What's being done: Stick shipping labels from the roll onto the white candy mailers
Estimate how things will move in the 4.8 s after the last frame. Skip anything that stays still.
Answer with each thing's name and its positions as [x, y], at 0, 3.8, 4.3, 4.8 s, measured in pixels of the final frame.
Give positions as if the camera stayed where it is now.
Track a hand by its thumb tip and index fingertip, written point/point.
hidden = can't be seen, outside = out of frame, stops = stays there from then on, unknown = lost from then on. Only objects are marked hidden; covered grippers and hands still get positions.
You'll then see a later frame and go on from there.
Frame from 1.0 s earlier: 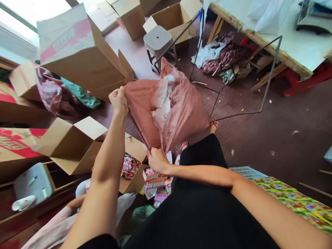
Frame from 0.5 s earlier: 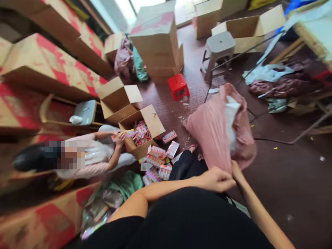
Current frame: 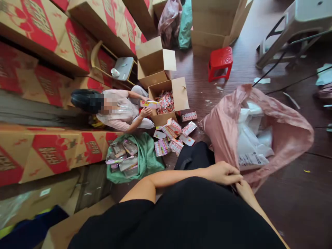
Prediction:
pink woven sack of white mailers: [254, 135] outside outside outside
left hand: [241, 180]/[228, 180] outside/[73, 247] outside outside

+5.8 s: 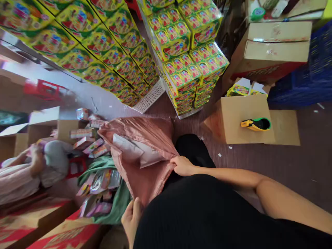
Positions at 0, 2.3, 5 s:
pink woven sack of white mailers: [141, 154] outside hidden
left hand: [141, 197]/[138, 213] outside unknown
right hand: [177, 169]/[171, 170] outside unknown

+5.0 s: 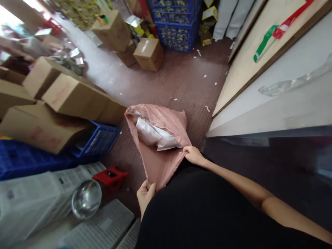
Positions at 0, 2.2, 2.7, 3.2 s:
pink woven sack of white mailers: [157, 138] outside outside outside
left hand: [156, 184]/[155, 187] outside outside outside

